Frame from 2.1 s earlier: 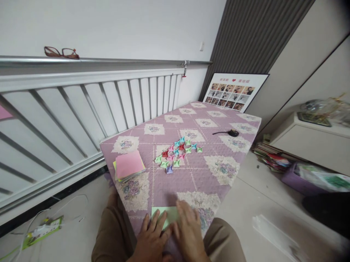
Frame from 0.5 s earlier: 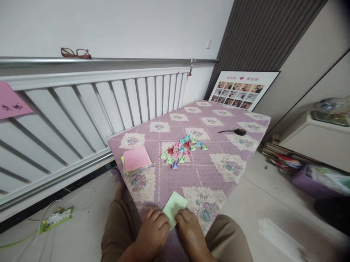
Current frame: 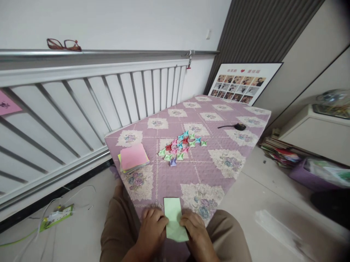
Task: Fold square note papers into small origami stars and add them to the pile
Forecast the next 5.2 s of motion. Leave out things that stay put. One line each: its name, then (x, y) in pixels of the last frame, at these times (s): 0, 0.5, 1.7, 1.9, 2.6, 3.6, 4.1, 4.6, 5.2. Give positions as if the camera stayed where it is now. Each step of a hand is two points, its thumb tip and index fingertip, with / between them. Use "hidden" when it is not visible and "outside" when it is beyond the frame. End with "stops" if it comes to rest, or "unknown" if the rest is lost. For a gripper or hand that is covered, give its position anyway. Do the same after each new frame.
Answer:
light green note paper: (174, 218) (172, 209) (171, 210) (173, 209) (173, 209) (172, 209) (172, 207) (174, 218) (172, 216)
left hand: (162, 224)/(169, 224) (165, 214)/(165, 220) (164, 215)/(170, 199) (162, 216)/(167, 197) (163, 216)/(166, 197) (163, 216)/(163, 194) (160, 214)/(161, 194) (157, 231)/(165, 230) (156, 228)/(157, 232)
right hand: (186, 225)/(179, 224) (181, 212)/(182, 218) (171, 229)/(170, 204) (178, 218)/(179, 197) (184, 215)/(180, 199) (179, 213)/(180, 212) (178, 214)/(178, 214) (181, 233)/(174, 229) (175, 226)/(176, 230)

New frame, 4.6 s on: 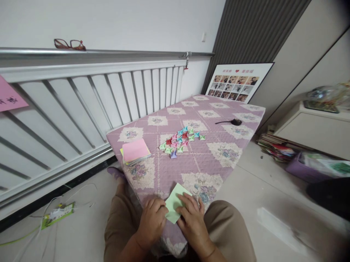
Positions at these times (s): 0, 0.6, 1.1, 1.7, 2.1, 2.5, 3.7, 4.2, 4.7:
light green note paper: (176, 202) (174, 201) (174, 201) (179, 199) (175, 201) (175, 202) (177, 199) (167, 213) (168, 209)
left hand: (161, 214)/(168, 213) (160, 212)/(161, 216) (160, 208)/(157, 214) (159, 214)/(165, 213) (154, 220)/(162, 215) (160, 214)/(160, 215) (166, 214)/(167, 212) (165, 199)/(166, 204) (154, 202)/(157, 198)
right hand: (183, 216)/(176, 212) (178, 209)/(179, 213) (177, 207)/(180, 212) (165, 225)/(161, 205) (181, 239)/(174, 211) (177, 216)/(177, 211) (178, 211)/(178, 213) (175, 210)/(174, 216) (176, 202)/(177, 200)

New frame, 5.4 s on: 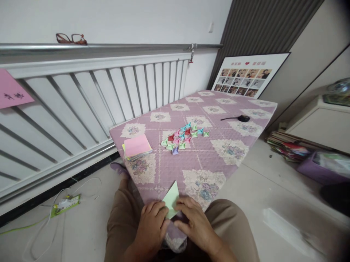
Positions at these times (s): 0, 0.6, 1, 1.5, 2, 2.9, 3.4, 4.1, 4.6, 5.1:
light green note paper: (171, 199) (171, 197) (171, 197) (172, 194) (171, 196) (169, 207) (162, 214) (166, 224) (166, 213) (170, 218)
left hand: (166, 218)/(170, 211) (159, 206)/(158, 211) (158, 203)/(156, 208) (168, 214)/(173, 206) (151, 219)/(161, 207) (167, 218)/(170, 222) (159, 216)/(160, 217) (160, 225)/(167, 226) (166, 226)/(168, 214) (162, 219)/(167, 208)
right hand: (175, 221)/(174, 210) (175, 203)/(179, 207) (175, 201)/(180, 207) (178, 200)/(178, 199) (178, 204)/(179, 198) (170, 217)/(167, 214) (178, 212)/(175, 210) (171, 225)/(169, 233) (173, 221)/(168, 216) (177, 215)/(174, 203)

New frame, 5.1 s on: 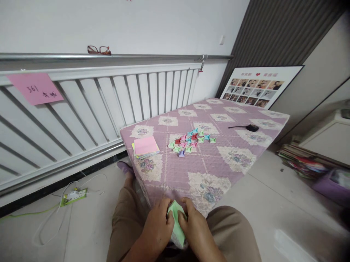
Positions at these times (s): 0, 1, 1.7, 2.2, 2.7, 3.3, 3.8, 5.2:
light green note paper: (176, 213) (173, 209) (174, 211) (171, 205) (169, 208) (171, 210) (172, 211) (174, 187)
left hand: (167, 213)/(172, 204) (162, 207)/(170, 202) (170, 213)/(174, 207) (173, 232)/(176, 219) (169, 229)/(173, 222) (155, 221)/(165, 208) (166, 206)/(167, 200) (173, 193)/(173, 191)
right hand: (182, 212)/(179, 200) (186, 209)/(177, 204) (182, 213)/(174, 205) (179, 225)/(172, 208) (169, 220)/(168, 193) (173, 205)/(170, 192) (175, 203)/(171, 197) (179, 191)/(180, 196)

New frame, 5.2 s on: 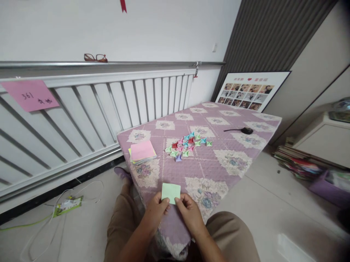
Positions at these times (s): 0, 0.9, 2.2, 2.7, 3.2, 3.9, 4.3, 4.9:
light green note paper: (171, 193) (165, 203) (164, 203) (164, 203) (164, 204) (165, 201) stops
left hand: (170, 199)/(170, 198) (159, 204)/(161, 196) (158, 203)/(161, 197) (158, 203)/(160, 198) (159, 201)/(158, 204) (158, 218)/(163, 209) (155, 211)/(161, 204) (162, 208)/(164, 208)
right hand: (176, 197)/(176, 202) (170, 205)/(170, 194) (171, 204)/(170, 194) (171, 206)/(171, 205) (172, 206)/(168, 207) (163, 223)/(159, 209) (172, 216)/(168, 210) (173, 207)/(171, 196)

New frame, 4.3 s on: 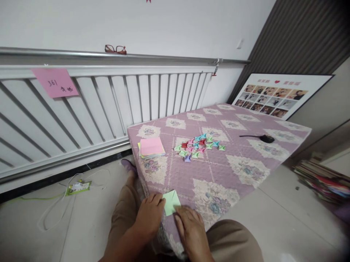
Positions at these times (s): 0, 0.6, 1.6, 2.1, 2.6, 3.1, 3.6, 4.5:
light green note paper: (171, 202) (173, 202) (171, 201) (170, 201) (171, 202) (173, 202) (175, 211) (175, 209)
left hand: (161, 208)/(167, 202) (168, 205)/(170, 206) (168, 213)/(172, 210) (161, 221)/(170, 213) (159, 221)/(169, 215) (164, 199)/(171, 199) (168, 216)/(169, 217) (168, 206)/(164, 208)
right hand: (178, 216)/(174, 209) (179, 206)/(178, 196) (178, 209)/(176, 208) (175, 203)/(177, 199) (175, 205)/(174, 204) (182, 202)/(179, 203) (185, 219)/(180, 217) (185, 209)/(184, 208)

